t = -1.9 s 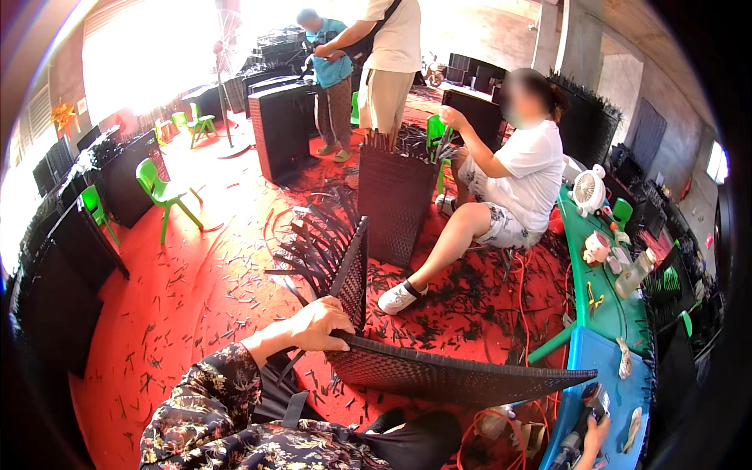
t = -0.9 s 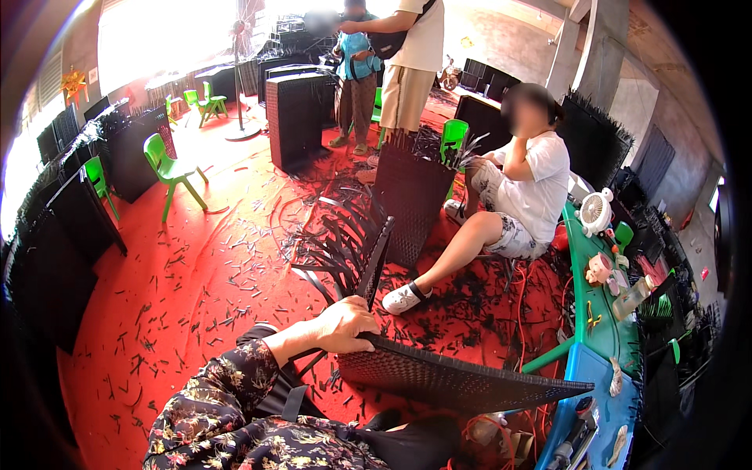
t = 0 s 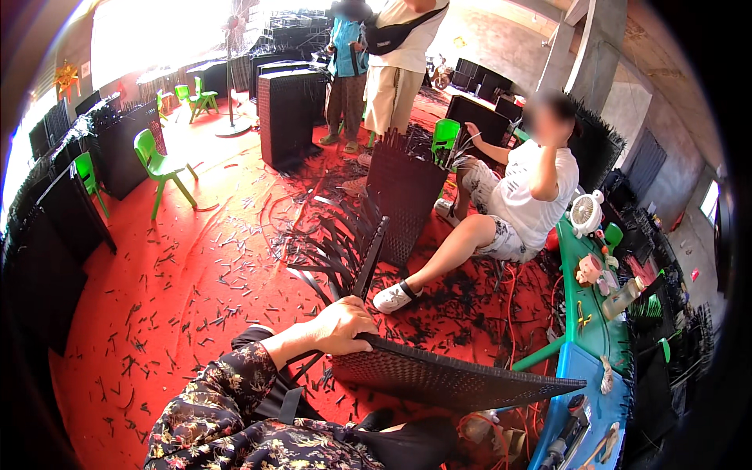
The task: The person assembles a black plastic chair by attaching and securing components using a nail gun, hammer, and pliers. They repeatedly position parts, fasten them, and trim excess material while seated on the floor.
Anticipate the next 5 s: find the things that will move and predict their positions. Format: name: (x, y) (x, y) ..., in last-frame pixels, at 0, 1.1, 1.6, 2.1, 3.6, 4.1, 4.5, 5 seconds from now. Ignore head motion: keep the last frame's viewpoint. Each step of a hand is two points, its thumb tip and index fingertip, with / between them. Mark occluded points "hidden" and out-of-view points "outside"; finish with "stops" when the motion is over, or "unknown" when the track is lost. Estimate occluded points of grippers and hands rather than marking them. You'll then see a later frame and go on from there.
black woven wicker chair panel: (421, 374) (414, 364) (411, 368) (424, 368) (425, 374) (441, 369) (447, 365) (434, 366)
wooden-handled hammer: (600, 448) (349, 321) (351, 333) (488, 395) (527, 439) (601, 463) outside outside
left hand: (375, 354)/(380, 337) (386, 348)/(404, 302) (387, 346)/(403, 302) (383, 347)/(401, 305) (385, 348)/(403, 316) (342, 317)/(364, 283) (326, 307)/(350, 272) (330, 315)/(346, 290)
right hand: (617, 459)/(621, 462) (454, 413)/(456, 379) (448, 406)/(448, 374) (517, 430)/(539, 410) (543, 449)/(565, 436) outside outside outside

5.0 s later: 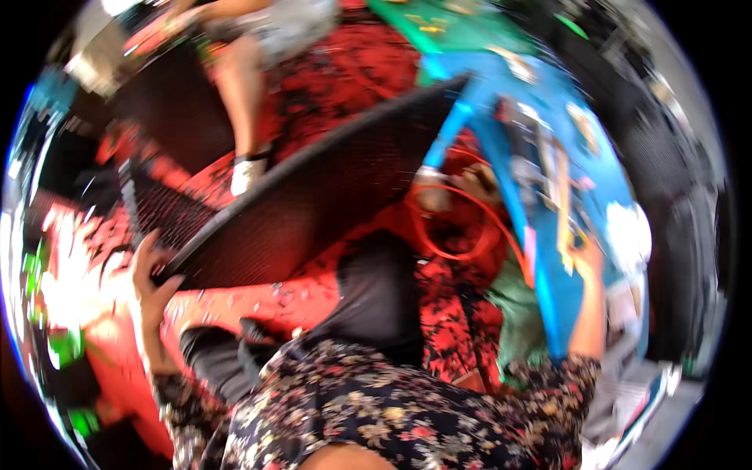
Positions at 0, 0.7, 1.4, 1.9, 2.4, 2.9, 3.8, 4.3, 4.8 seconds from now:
black woven wicker chair panel: (300, 211) (245, 247) (238, 267) (290, 219) (253, 239) (239, 261) (233, 266) (256, 253) (258, 257)
yellow-handled pliers: (578, 235) (242, 224) (193, 265) (469, 167) (585, 257) (553, 268) stops
left hand: (179, 281)/(167, 250) (199, 237)/(199, 232) (208, 240)/(205, 241) (178, 249)/(182, 245) (172, 238)/(181, 237) (129, 288)/(147, 289) (264, 337)/(260, 330) (234, 252)/(218, 239) (247, 263)/(228, 255)
right hand: (566, 246)/(582, 237) (349, 213)/(329, 157) (284, 229)/(253, 202) (473, 177)/(481, 158) (586, 211)/(607, 214) (220, 241)/(209, 216) (197, 221)/(198, 224) (203, 215)/(218, 228) (190, 220)/(205, 229)

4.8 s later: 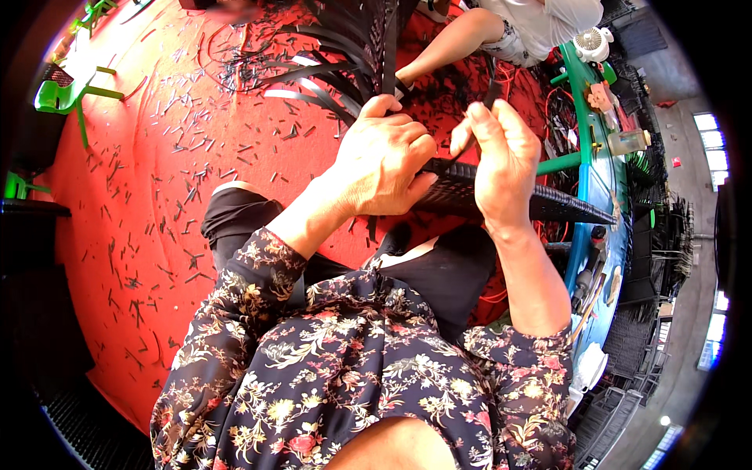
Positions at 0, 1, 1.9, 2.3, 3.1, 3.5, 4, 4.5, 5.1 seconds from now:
black woven wicker chair panel: (452, 188) (454, 183) (445, 182) (441, 196) (428, 240) (441, 224) (449, 215) (452, 205) (455, 200)
left hand: (426, 179)/(419, 156) (420, 169)/(436, 149) (402, 164)/(424, 143) (404, 202)/(428, 152) (395, 289)/(402, 276) (418, 242)/(406, 222) (421, 227)/(412, 208) (418, 218)/(435, 194) (418, 208)/(432, 186)
right hand: (468, 103)/(464, 125) (405, 121)/(413, 123) (404, 97)/(409, 103) (466, 142)/(467, 155) (476, 327)/(474, 302) (499, 247)/(484, 249) (429, 114)/(450, 142) (389, 145)/(403, 145) (421, 148)/(404, 136)

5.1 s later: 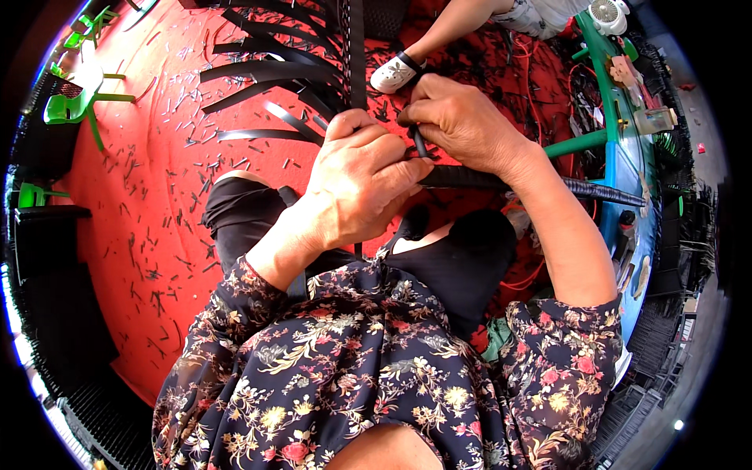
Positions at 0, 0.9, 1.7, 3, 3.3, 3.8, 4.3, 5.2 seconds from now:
black woven wicker chair panel: (456, 177) (455, 175) (432, 176) (425, 164) (425, 161) (429, 153) (436, 153) (472, 159)
left hand: (415, 188)/(427, 163) (410, 195)/(428, 163) (408, 184)/(420, 161) (406, 173)/(414, 143) (406, 170)/(412, 142) (401, 156)/(403, 97) (401, 163)/(407, 133) (367, 126)/(371, 106)
right hand: (419, 123)/(399, 111) (413, 156)/(393, 150) (424, 190)/(433, 167) (427, 153)/(438, 150) (427, 151)/(439, 147) (408, 124)/(416, 110) (392, 124)/(411, 125) (504, 147)/(528, 123)

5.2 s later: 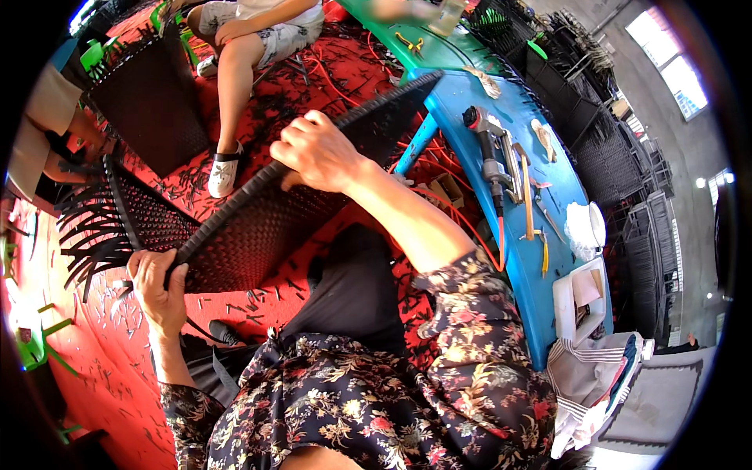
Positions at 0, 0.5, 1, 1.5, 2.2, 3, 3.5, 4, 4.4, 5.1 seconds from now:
black woven wicker chair panel: (259, 223) (284, 201) (270, 206) (222, 246) (253, 248) (251, 255) (250, 255) (239, 253) (238, 253) (249, 239)
grey and red pneumatic nail gun: (493, 153) (494, 154) (488, 148) (493, 77) (353, 221) (343, 238) (340, 239) (329, 240) (318, 244) (319, 245)
left hand: (182, 264)/(172, 252) (172, 274)/(166, 261) (179, 300)/(167, 286) (202, 272)/(187, 261) (252, 267)/(236, 257) (249, 272)/(235, 254) (248, 274)/(235, 256) (238, 267)/(222, 252) (240, 265)/(227, 249) (246, 266)/(238, 245)
right hand: (284, 187)/(283, 155) (459, 129)/(479, 119) (467, 151)/(480, 155) (490, 109)/(490, 98) (354, 322)/(348, 267) (348, 325)/(353, 309) (346, 322)/(351, 308) (340, 326)/(347, 313) (333, 330)/(339, 316) (339, 332)/(346, 319)

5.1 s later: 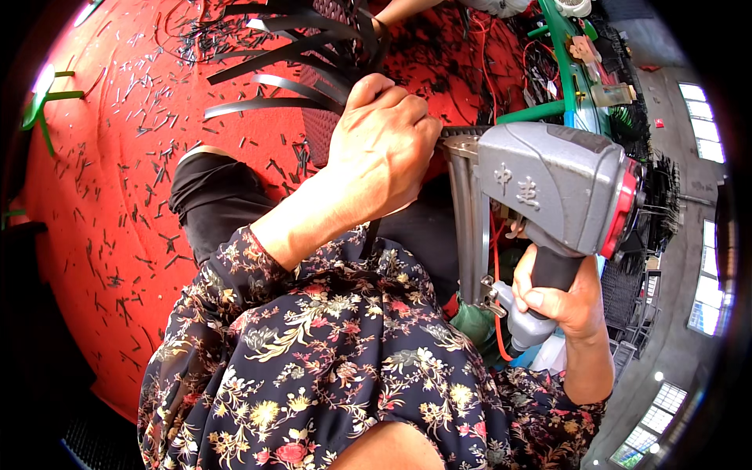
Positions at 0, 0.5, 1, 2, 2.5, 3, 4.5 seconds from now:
black woven wicker chair panel: (452, 133) (455, 131) (460, 137) (462, 116) (432, 102) (419, 97) (462, 112)
wooden-handled hammer: (589, 279) (589, 279) (589, 279) (589, 279) (588, 277) (588, 277) (566, 151)
grey and red pneumatic nail gun: (538, 206) (545, 203) (548, 205) (581, 224) (591, 224) stops
left hand: (418, 152)/(433, 127) (422, 144)/(452, 88) (426, 152)/(457, 84) (313, 86)/(334, 26) (244, 84)/(261, 21) (305, 92)/(315, 36) (399, 108)/(413, 16)
right hand: (527, 296)/(527, 286) (534, 289)/(527, 235) (532, 289)/(525, 239) (567, 225)/(583, 221) (588, 227)/(595, 230) (578, 293)/(590, 289) (551, 240)/(570, 200)

